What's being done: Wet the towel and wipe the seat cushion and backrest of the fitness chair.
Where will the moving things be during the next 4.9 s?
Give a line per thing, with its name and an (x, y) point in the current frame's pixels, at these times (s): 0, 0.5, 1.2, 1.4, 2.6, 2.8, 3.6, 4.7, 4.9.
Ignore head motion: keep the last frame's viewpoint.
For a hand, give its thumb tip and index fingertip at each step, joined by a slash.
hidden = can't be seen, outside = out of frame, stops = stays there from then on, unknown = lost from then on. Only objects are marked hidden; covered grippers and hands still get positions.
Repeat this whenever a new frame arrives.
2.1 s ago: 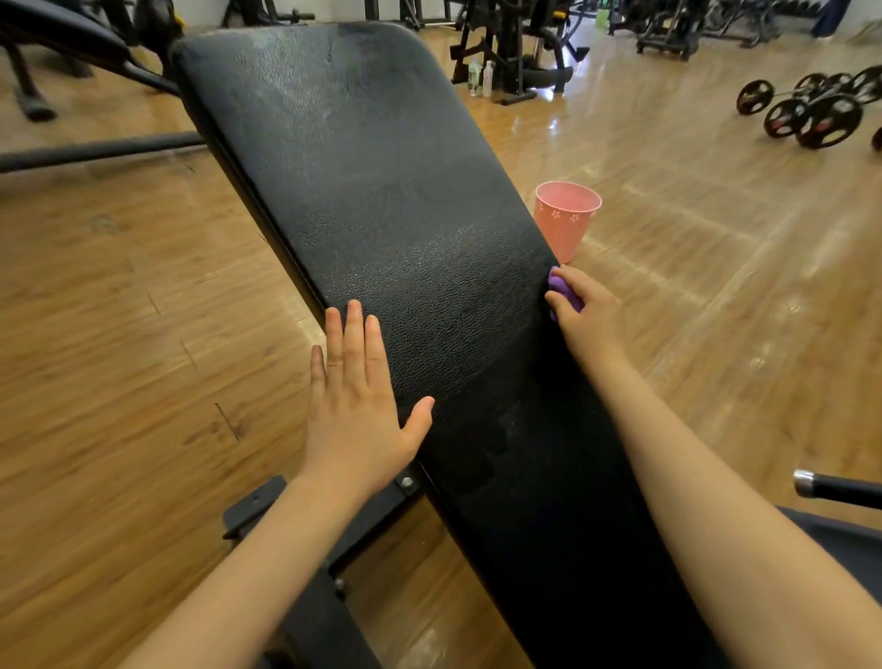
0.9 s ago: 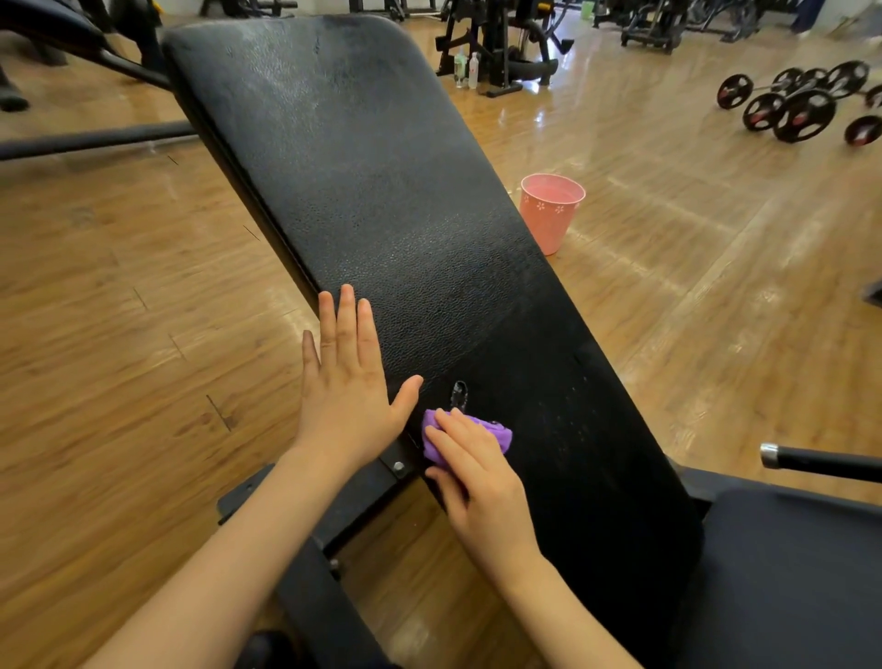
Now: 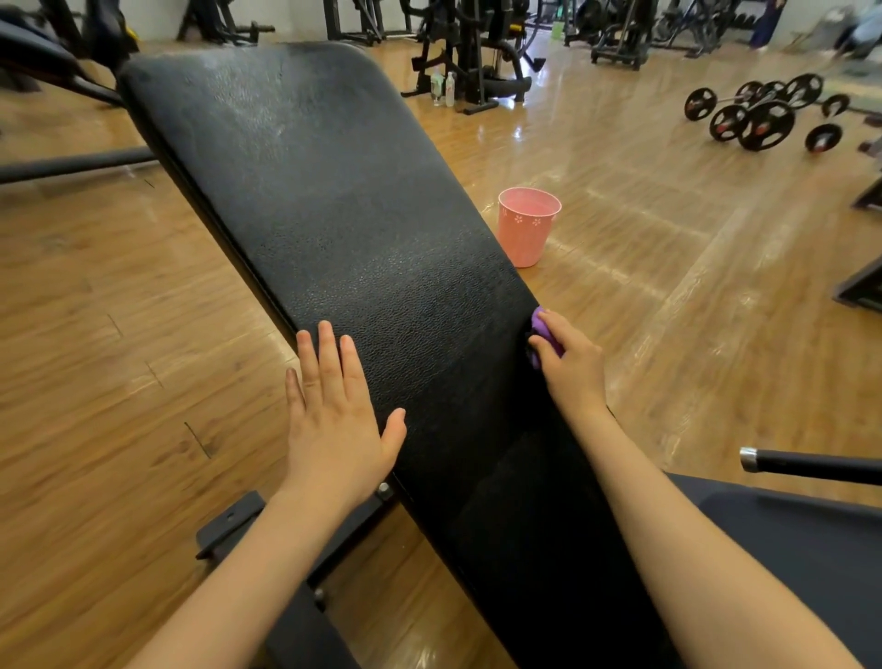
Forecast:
purple towel: (542, 335) (573, 365) (510, 491) (491, 511) (502, 341) (489, 412) (526, 470) (507, 555) (527, 574)
left hand: (391, 419)/(332, 344) (404, 443)/(348, 361) (405, 453)/(353, 366) (413, 442)/(356, 358) (442, 533)/(384, 416) (441, 529)/(385, 411) (446, 494)/(380, 410) (449, 490)/(383, 403) (455, 487)/(390, 396)
right hand: (533, 340)/(538, 313) (563, 369)/(567, 343) (476, 509)/(485, 466) (456, 536)/(457, 490) (495, 342)/(501, 314) (460, 422)/(463, 387) (500, 492)/(498, 450) (476, 575)/(488, 515) (496, 588)/(510, 531)

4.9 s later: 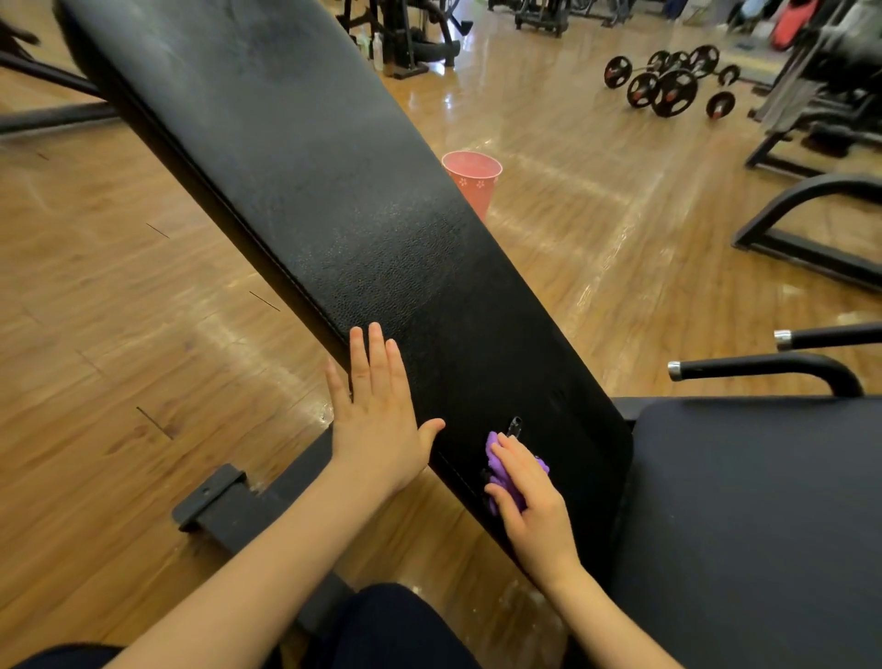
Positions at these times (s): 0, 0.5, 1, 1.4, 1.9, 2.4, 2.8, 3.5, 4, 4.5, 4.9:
purple towel: (510, 468) (522, 437) (543, 318) (579, 374) (559, 398) (520, 480) (515, 494) (565, 535) (548, 526) (551, 521) (582, 432)
left hand: (443, 403)/(379, 326) (431, 422)/(383, 344) (441, 406)/(383, 333) (450, 404)/(394, 340) (436, 422)/(392, 351) (435, 424)/(393, 350) (434, 424)/(388, 352) (456, 478)/(436, 397) (472, 461)/(440, 395) stops
right hand: (486, 484)/(492, 437) (503, 457)/(502, 418) (537, 324)/(538, 300) (575, 379)/(569, 369) (553, 401)/(559, 375) (497, 496)/(501, 456) (488, 515)/(491, 466) (542, 552)/(556, 502) (530, 542)/(540, 493) (527, 540)/(530, 496) (577, 444)/(579, 409)

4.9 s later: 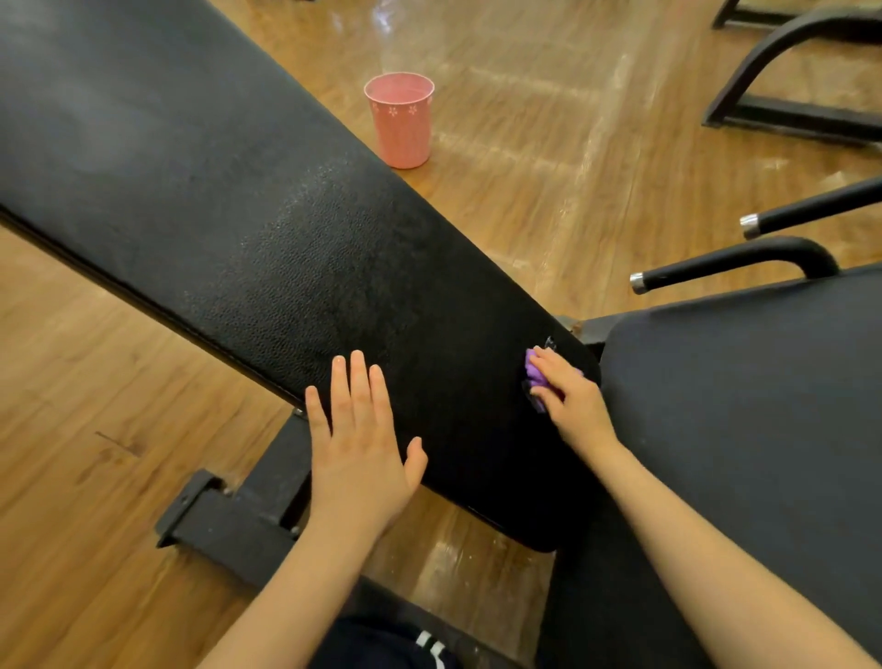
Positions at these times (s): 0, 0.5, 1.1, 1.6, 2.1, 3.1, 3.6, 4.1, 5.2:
purple towel: (537, 374) (549, 335) (573, 349) (553, 416) (536, 475) (538, 511) (567, 421) (583, 366) (563, 480)
left hand: (410, 436)/(362, 372) (411, 437)/(362, 371) (415, 437)/(362, 374) (422, 452)/(364, 376) (416, 459)/(383, 374) (476, 433)/(464, 362) (465, 445)/(458, 373) (473, 437)/(463, 368) (471, 442)/(469, 373)
right hand: (534, 388)/(531, 350) (544, 341)/(545, 312) (569, 356)/(571, 329) (543, 424)/(550, 393) (520, 478)/(535, 443) (516, 521)/(529, 479) (564, 423)/(567, 397) (581, 370)/(585, 347) (562, 493)/(563, 448)

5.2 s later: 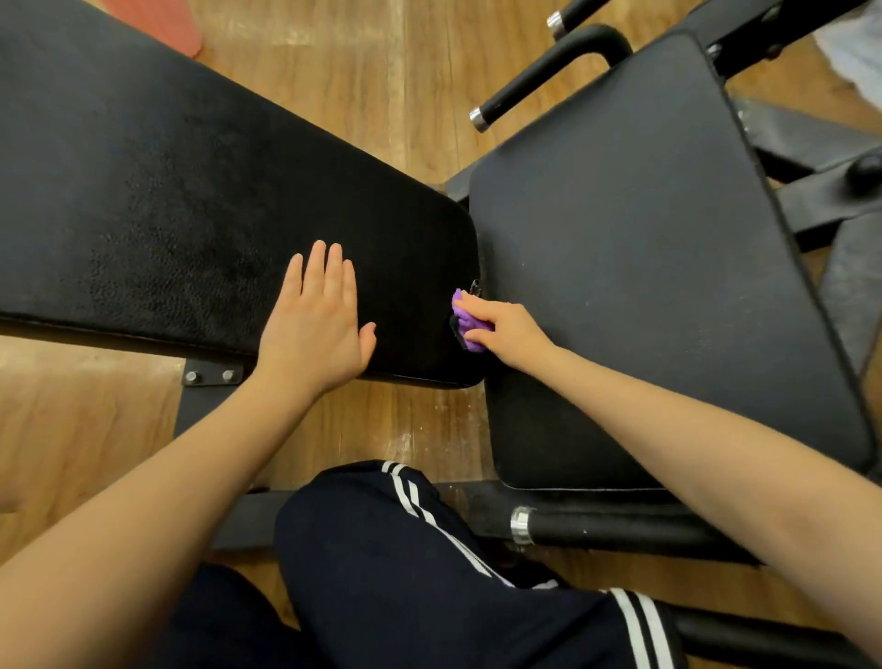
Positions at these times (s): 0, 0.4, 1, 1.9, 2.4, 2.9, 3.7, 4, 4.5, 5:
purple towel: (469, 321) (466, 329) (464, 349) (473, 358) (456, 294) (422, 278) outside outside hidden hidden
left hand: (374, 316)/(345, 253) (378, 308)/(349, 245) (387, 307)/(355, 239) (385, 311)/(350, 243) (385, 311)/(354, 244) (346, 297)/(302, 232) outside outside unknown
right hand: (471, 332)/(460, 295) (465, 339)/(456, 307) (457, 364)/(456, 325) (470, 369)/(470, 335) (452, 300)/(454, 274) (416, 287)/(416, 261) outside outside unknown

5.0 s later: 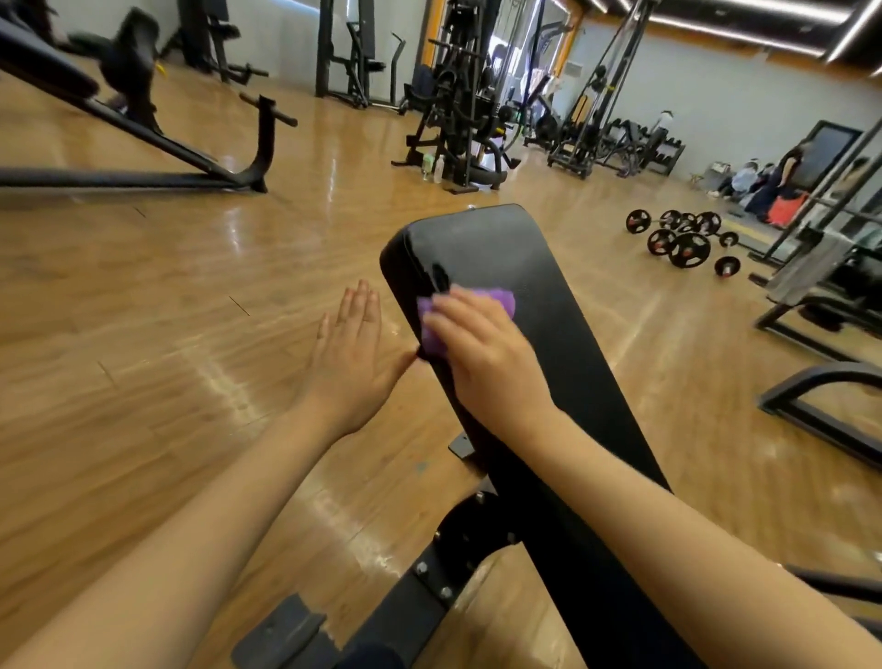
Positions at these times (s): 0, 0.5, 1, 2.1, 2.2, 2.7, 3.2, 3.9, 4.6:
purple towel: (462, 316) (500, 403) (489, 375) (461, 264) (482, 307) (553, 442) (653, 656) outside (602, 503)
left hand: (412, 345)/(369, 281) (430, 333)/(399, 276) (436, 307)/(403, 248) (426, 324)/(415, 263) (427, 326)/(411, 266) (517, 408)/(503, 345) (613, 538)/(589, 458) (584, 601)/(575, 518) (565, 473)/(560, 404)
right hand: (443, 339)/(433, 315) (476, 428)/(481, 386) (463, 398)/(479, 355) (447, 272)/(442, 245) (471, 318)/(462, 291) (531, 444)/(535, 412) outside/(638, 623) outside (581, 499)/(593, 462)

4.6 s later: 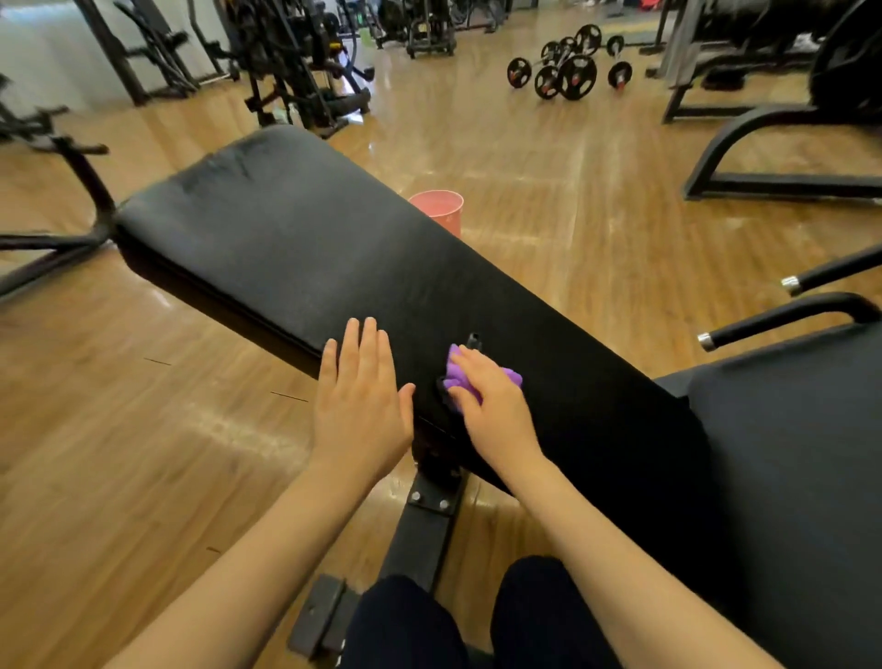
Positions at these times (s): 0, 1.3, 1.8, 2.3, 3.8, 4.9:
purple towel: (474, 374) (304, 228) (289, 196) (328, 222) (545, 380) (643, 388)
left hand: (411, 369)/(379, 308) (272, 254)/(198, 196) (277, 257)/(204, 200) (279, 262)/(206, 205) (459, 379)/(426, 326) (467, 378)/(421, 332)
right hand: (452, 381)/(454, 342) (295, 248)/(275, 218) (283, 219)/(275, 206) (312, 241)/(300, 219) (530, 386)/(531, 355) (632, 386)/(633, 373)

